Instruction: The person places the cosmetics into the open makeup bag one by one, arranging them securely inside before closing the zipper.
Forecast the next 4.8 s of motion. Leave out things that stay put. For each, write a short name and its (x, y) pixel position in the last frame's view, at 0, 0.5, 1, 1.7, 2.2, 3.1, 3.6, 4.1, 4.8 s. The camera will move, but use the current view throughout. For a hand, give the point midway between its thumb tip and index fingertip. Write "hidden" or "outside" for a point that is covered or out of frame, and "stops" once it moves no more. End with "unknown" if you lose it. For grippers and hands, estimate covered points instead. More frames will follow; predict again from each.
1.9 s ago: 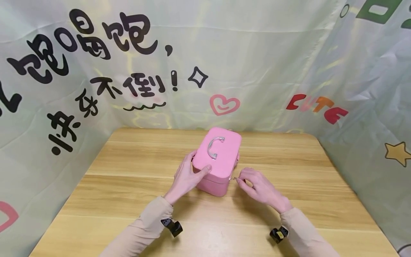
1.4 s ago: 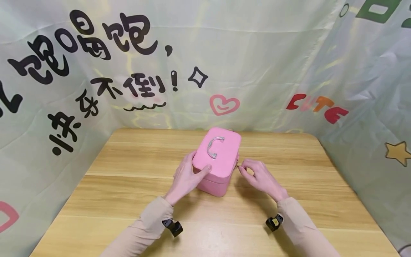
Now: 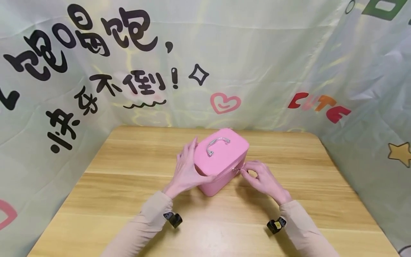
pink makeup case with silver handle: (221, 159) (221, 160) (219, 163) (216, 162) (215, 163) (214, 162) (214, 161) (211, 162) (211, 160)
left hand: (209, 157) (208, 160) (201, 159) (201, 153) (216, 158) (197, 152) (196, 151) (195, 146) (203, 153)
right hand: (245, 174) (243, 176) (251, 175) (249, 181) (247, 182) (249, 181) (253, 173) (250, 179) (232, 187)

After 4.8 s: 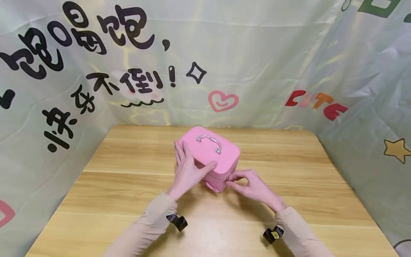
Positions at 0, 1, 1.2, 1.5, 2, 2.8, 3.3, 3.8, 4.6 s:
right hand: (230, 185) (236, 178) (240, 174) (243, 170) (242, 175) (237, 176) (238, 177) (230, 180) (236, 173)

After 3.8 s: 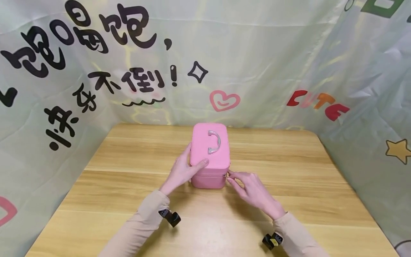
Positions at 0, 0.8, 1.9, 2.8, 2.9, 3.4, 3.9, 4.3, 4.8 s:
left hand: (203, 149) (202, 150) (203, 150) (193, 146) (192, 145) (194, 134) (200, 126) (201, 127) (197, 131)
right hand: (231, 180) (237, 173) (239, 165) (234, 172) (231, 174) (227, 176) (226, 176) (227, 175) (238, 166)

